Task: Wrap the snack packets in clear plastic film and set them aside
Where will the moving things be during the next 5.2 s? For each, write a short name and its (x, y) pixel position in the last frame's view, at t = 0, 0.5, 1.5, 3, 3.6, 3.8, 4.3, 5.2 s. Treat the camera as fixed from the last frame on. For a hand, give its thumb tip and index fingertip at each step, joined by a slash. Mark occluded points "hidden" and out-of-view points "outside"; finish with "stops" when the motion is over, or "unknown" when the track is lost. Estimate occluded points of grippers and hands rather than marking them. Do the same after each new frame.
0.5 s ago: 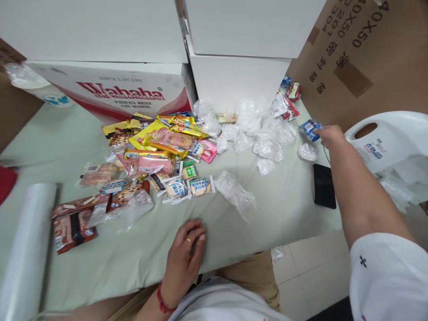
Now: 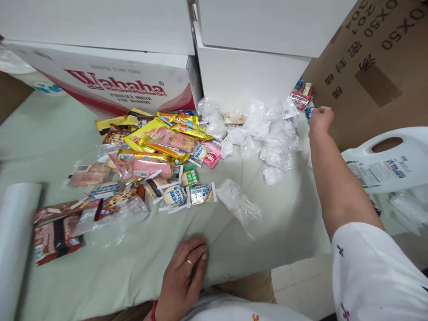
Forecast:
clear plastic film sheet: hidden (319, 111) (237, 237) (211, 255) (234, 251) (235, 252) (241, 263) (241, 267)
left hand: (203, 255)/(212, 250) (197, 264)/(204, 259) (173, 272)/(190, 262) (160, 313)/(155, 307) (197, 249)/(196, 252) (187, 263)/(186, 269) outside outside

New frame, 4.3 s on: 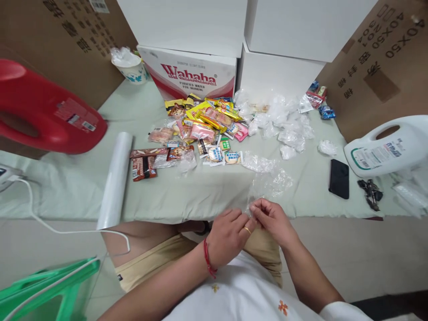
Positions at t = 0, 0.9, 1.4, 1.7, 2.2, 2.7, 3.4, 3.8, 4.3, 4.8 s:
clear plastic film sheet: (262, 193) (260, 203) (260, 209) (252, 216) (231, 202) (222, 201) (222, 207) (240, 202) (240, 195) (231, 196)
left hand: (253, 223)/(252, 228) (260, 241)/(259, 245) (253, 218)/(247, 220) (254, 207)/(246, 213) (234, 190)/(229, 197) (205, 188)/(210, 194) (163, 223)/(155, 223) (221, 187)/(228, 181) (222, 194)/(224, 178) (220, 195)/(222, 180)
right hand: (248, 205)/(252, 213) (252, 205)/(258, 217) (261, 206)/(260, 216) (256, 204)/(258, 214) (231, 217)/(236, 223) (229, 202)/(232, 210) (261, 204)/(262, 212) (270, 209)/(270, 216) (263, 160)/(262, 156) (204, 151)/(195, 138)

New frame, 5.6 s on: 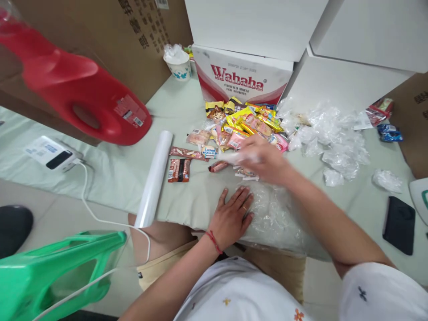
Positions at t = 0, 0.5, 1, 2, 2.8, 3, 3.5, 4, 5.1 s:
brown cookie packet: (218, 166) (212, 175) stops
pair of yellow-orange snack sticks: hidden (254, 132) (247, 128) (238, 126) (256, 210) (249, 235) (255, 218) (296, 220) (259, 233)
left hand: (252, 214)/(255, 199) (251, 210)/(253, 193) (251, 209)/(253, 193) (250, 208)/(253, 194) (240, 204)/(249, 191) (238, 203)/(248, 189) (235, 206)/(240, 188) (233, 206)/(238, 188) (236, 210)/(235, 189)
right hand: (239, 157)/(239, 156) (263, 124)/(268, 122) (248, 134)/(253, 131) (241, 134)/(243, 131) (263, 216)/(258, 207) (259, 233)/(253, 224) (267, 226)/(258, 216) (289, 223)/(289, 218) (193, 154)/(193, 153)

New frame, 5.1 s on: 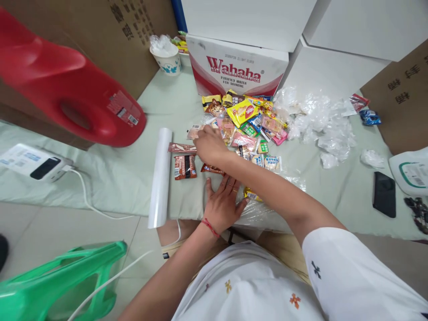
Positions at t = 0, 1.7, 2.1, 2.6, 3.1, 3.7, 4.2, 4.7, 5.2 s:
clear plastic film sheet: (262, 212) (262, 212) (262, 212) (262, 212) (262, 212) (264, 207) (268, 196) stops
pair of yellow-orange snack sticks: (251, 193) (251, 193) (251, 193) (251, 193) (251, 193) (251, 193) (251, 193) (274, 206) (264, 201)
long brown snack stick packet: (185, 148) (270, 197) (270, 197) (270, 197) (270, 197) (270, 197) (270, 197) (281, 198) (273, 194)
long yellow snack stick packet: hidden hidden (270, 163) (266, 194) (277, 193) (277, 193) (277, 193) (272, 187) (278, 190)
left hand: (247, 198)/(242, 179) (243, 194)/(242, 177) (242, 193)/(241, 176) (241, 192)/(241, 176) (240, 192)/(241, 175) (230, 231)/(239, 229) (249, 200)/(258, 193) (270, 202)/(279, 194) (260, 198)/(264, 196)

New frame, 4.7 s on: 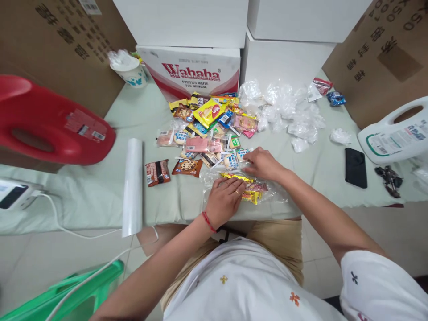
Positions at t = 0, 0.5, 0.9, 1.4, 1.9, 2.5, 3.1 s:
pair of yellow-orange snack sticks: (249, 196) (239, 194) (231, 189) (241, 193) (250, 197) (248, 199) (246, 201)
long brown snack stick packet: (253, 187) (244, 184) (235, 184) (244, 186) (254, 188) hidden hidden
long yellow snack stick packet: (237, 177) (241, 178) (237, 178) (243, 178) (247, 177) stops
left hand: (242, 192)/(250, 184) (231, 190)/(236, 187) (203, 173)/(203, 173) (238, 185)/(241, 181) (244, 186)/(245, 179) (258, 200)/(251, 183) (248, 186)/(252, 185)
right hand: (246, 166)/(245, 160) (245, 199)/(234, 190) (244, 201)/(230, 192) (243, 203)/(238, 202) (277, 208)/(267, 203) (247, 189)/(249, 190) (256, 207)/(244, 198)

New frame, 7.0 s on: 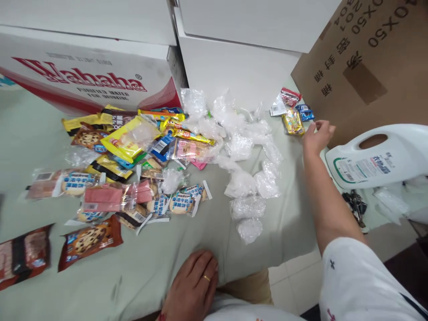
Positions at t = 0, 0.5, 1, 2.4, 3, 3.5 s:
clear plastic film sheet: (293, 122) (285, 101) (288, 110) stops
pair of yellow-orange snack sticks: (293, 126) (283, 103) (287, 112) stops
long yellow snack stick packet: (292, 119) (283, 98) (287, 107) stops
crumpled wad of clear film: hidden hidden (284, 143) (187, 288) (187, 314) outside
left hand: (213, 268)/(220, 262) (213, 271)/(222, 265) (202, 284)/(211, 282) (167, 271)/(172, 265) (160, 285)/(170, 274) (149, 276)/(155, 284)
right hand: (308, 124)/(308, 124) (289, 108)/(289, 107) (285, 148)/(289, 149) (235, 261)/(238, 252) (212, 257)/(224, 246) (224, 247)/(229, 251)

